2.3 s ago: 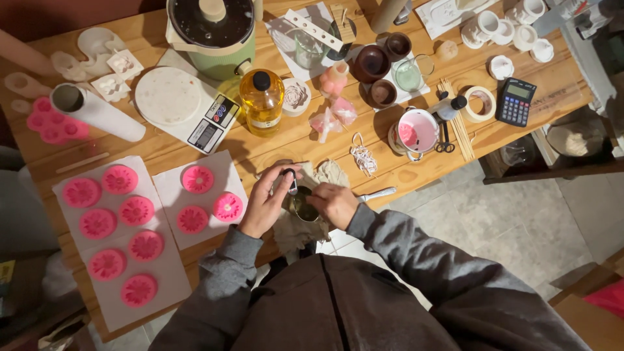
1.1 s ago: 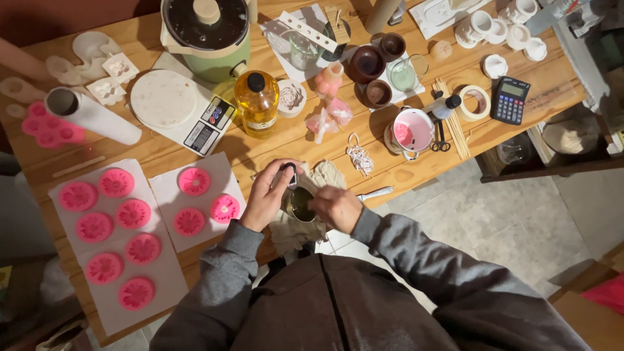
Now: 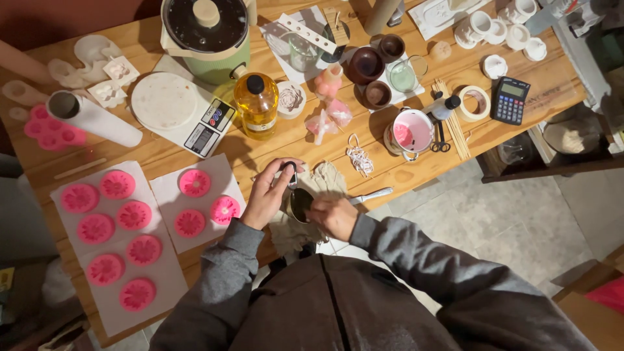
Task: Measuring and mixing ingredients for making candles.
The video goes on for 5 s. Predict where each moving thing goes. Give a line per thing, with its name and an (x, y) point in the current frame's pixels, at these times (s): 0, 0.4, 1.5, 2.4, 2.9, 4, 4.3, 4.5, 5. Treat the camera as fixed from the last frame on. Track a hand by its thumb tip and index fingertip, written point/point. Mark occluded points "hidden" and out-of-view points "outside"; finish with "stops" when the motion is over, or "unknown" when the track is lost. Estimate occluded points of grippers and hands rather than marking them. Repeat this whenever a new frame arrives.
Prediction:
right hand: (308, 216)/(309, 216) (308, 214)/(308, 212) (310, 215)/(313, 213) (307, 213)/(304, 210) (306, 217)/(311, 219) (306, 203)/(304, 202) (306, 205)/(308, 205) (304, 206)/(305, 206) (303, 212)/(307, 211)

